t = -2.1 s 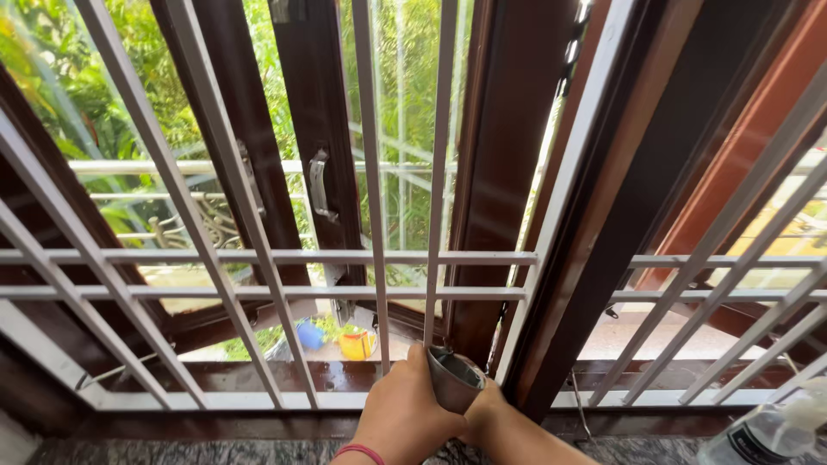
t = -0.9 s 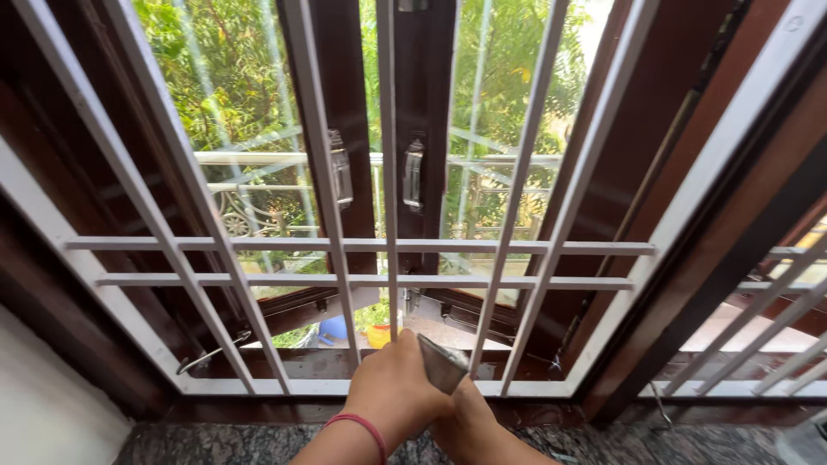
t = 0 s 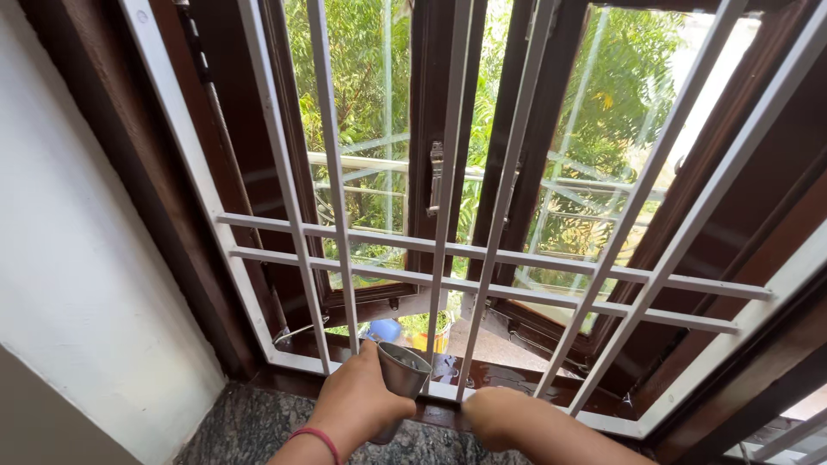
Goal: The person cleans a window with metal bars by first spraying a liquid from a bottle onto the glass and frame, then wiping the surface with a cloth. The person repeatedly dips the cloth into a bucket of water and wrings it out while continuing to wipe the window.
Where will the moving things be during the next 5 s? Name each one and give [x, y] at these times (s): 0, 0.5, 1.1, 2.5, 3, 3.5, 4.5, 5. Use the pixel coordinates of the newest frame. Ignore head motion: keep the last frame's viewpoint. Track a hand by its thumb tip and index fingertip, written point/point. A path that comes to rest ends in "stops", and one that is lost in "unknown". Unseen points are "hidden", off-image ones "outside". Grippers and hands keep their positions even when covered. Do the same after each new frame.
steel cup: [401, 378] [378, 363] [297, 338] [223, 370] [149, 292] [181, 135] [190, 85] [193, 95]
left hand: [410, 412]/[373, 363] [392, 390]/[352, 351] [297, 377]/[274, 338] [232, 395]/[201, 363] [158, 327]/[132, 277] [204, 154]/[172, 117] [215, 86]/[184, 71] [215, 93]/[188, 83]
right hand: [488, 426]/[485, 424] [379, 401]/[362, 371] [378, 387]/[380, 349] [325, 374]/[338, 376] [287, 276]/[306, 248] [280, 125]/[277, 115] [299, 140]/[288, 162] [272, 133]/[274, 153]

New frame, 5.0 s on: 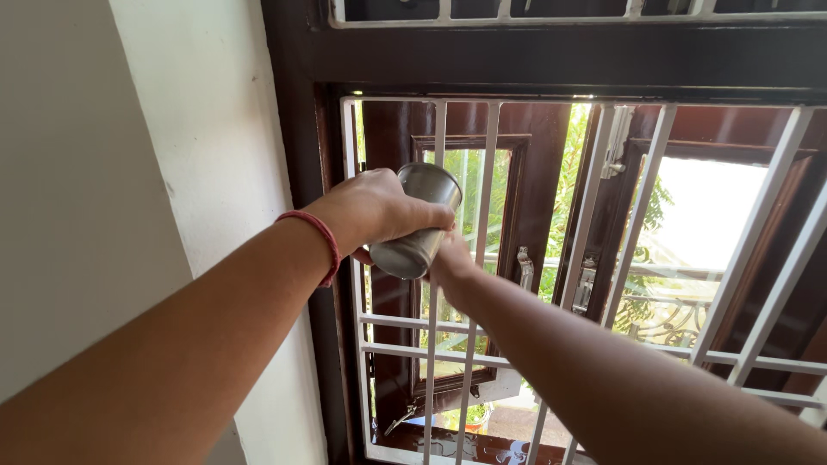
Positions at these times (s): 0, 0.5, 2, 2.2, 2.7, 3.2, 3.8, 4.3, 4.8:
steel cup: [416, 221] [420, 230] [484, 205] [489, 205] [570, 193] [587, 198] [583, 211] [618, 218] [654, 191]
left hand: [448, 223]/[398, 210] [451, 243]/[398, 220] [524, 203]/[463, 209] [528, 210]/[469, 203] [622, 186]/[548, 190] [640, 189]/[560, 194] [635, 208]/[556, 220] [677, 215]/[592, 222] [716, 180]/[627, 200]
right hand: [415, 234]/[413, 248] [411, 221]/[406, 221] [465, 215]/[459, 221] [460, 263]/[459, 269] [570, 250]/[585, 231] [544, 232]/[541, 253] [541, 260]/[529, 256] [596, 258]/[596, 270] [580, 253]/[578, 276]

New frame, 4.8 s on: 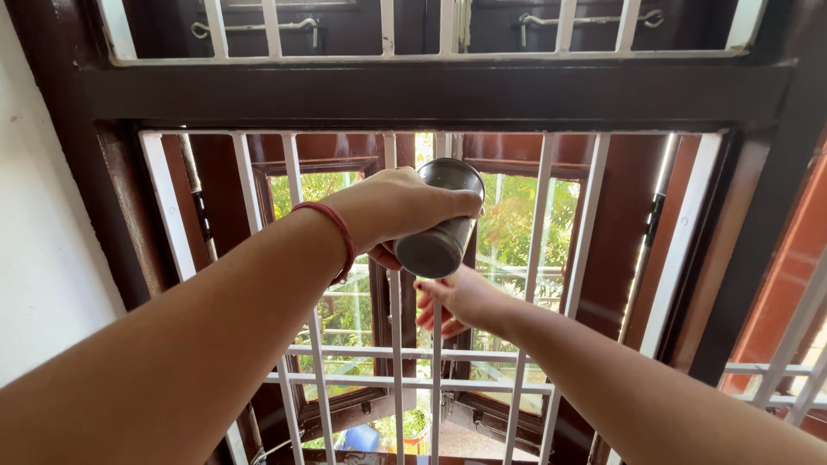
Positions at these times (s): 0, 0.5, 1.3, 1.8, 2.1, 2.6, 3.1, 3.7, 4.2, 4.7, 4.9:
steel cup: [439, 218] [435, 239] [530, 198] [522, 201] [528, 213] [544, 274] [581, 254] [595, 278] [564, 346] outside outside
left hand: [475, 206]/[428, 228] [469, 233]/[423, 248] [587, 180]/[526, 214] [571, 184]/[523, 211] [574, 200]/[523, 221] [586, 269]/[522, 279] [634, 236]/[564, 261] [631, 296]/[570, 271] [592, 365]/[545, 327] outside outside
right hand: [424, 280]/[428, 303] [445, 287]/[445, 289] [516, 208]/[556, 169] [508, 248]/[500, 260] [501, 294]/[496, 311] [562, 293]/[564, 303] [539, 338]/[540, 343] [542, 366]/[559, 372] [577, 396]/[599, 355] outside outside

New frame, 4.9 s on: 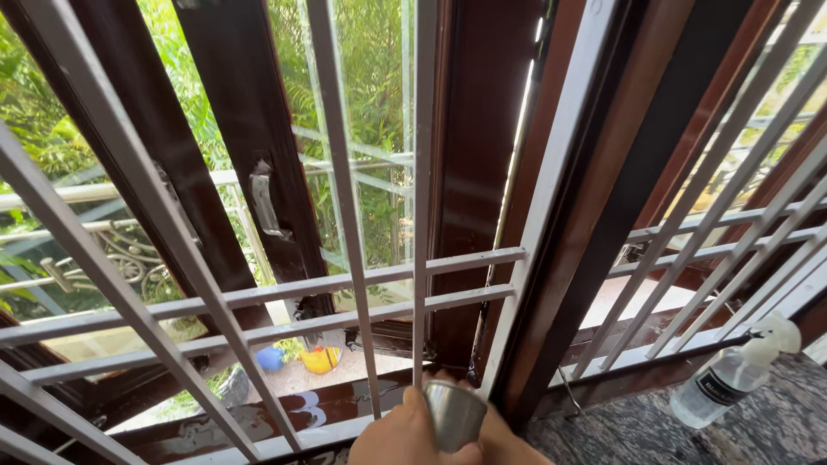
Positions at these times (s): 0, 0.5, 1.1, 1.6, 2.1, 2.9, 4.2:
steel cup: [454, 417] [454, 393] [431, 418] [392, 444] [281, 447] [86, 464] [816, 433]
left hand: [471, 446]/[406, 398] [459, 434]/[408, 355] [442, 460]/[396, 381] [389, 458]/[346, 415] outside/[254, 400] outside outside/[783, 437]
right hand: [427, 415]/[416, 393] [422, 415]/[418, 390] [443, 426]/[443, 392] [419, 447]/[420, 424] [330, 438]/[327, 415] outside outside

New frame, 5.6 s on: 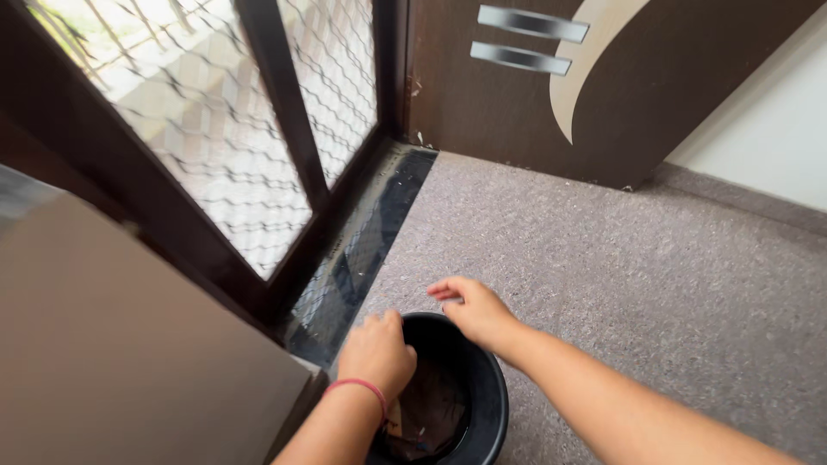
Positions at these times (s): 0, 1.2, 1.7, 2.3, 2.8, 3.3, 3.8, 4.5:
brown printed cloth: [421, 413] [412, 374] [426, 351] [422, 318] [426, 395] [414, 282] hidden hidden
left hand: [403, 346]/[393, 327] [408, 325]/[414, 342] [395, 307]/[432, 323] [427, 313]/[422, 320] [434, 348]/[423, 351] [406, 232]/[406, 265] outside/[395, 7] unknown
right hand: [448, 309]/[431, 292] [429, 356]/[407, 351] [406, 333]/[414, 325] [430, 325]/[411, 329] [427, 358]/[410, 364] [423, 227]/[397, 251] outside unknown

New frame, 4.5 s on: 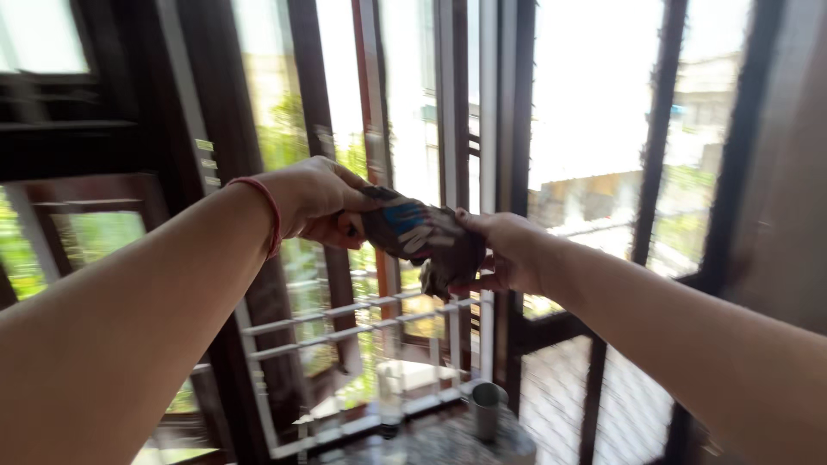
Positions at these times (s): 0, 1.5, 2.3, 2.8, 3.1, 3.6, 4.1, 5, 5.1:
brown printed cloth: [420, 238] outside outside outside outside outside outside outside outside
left hand: [377, 200]/[379, 207] outside outside outside outside outside outside outside outside
right hand: [458, 209]/[445, 237] [3, 452]/[26, 458] outside outside outside outside outside outside outside

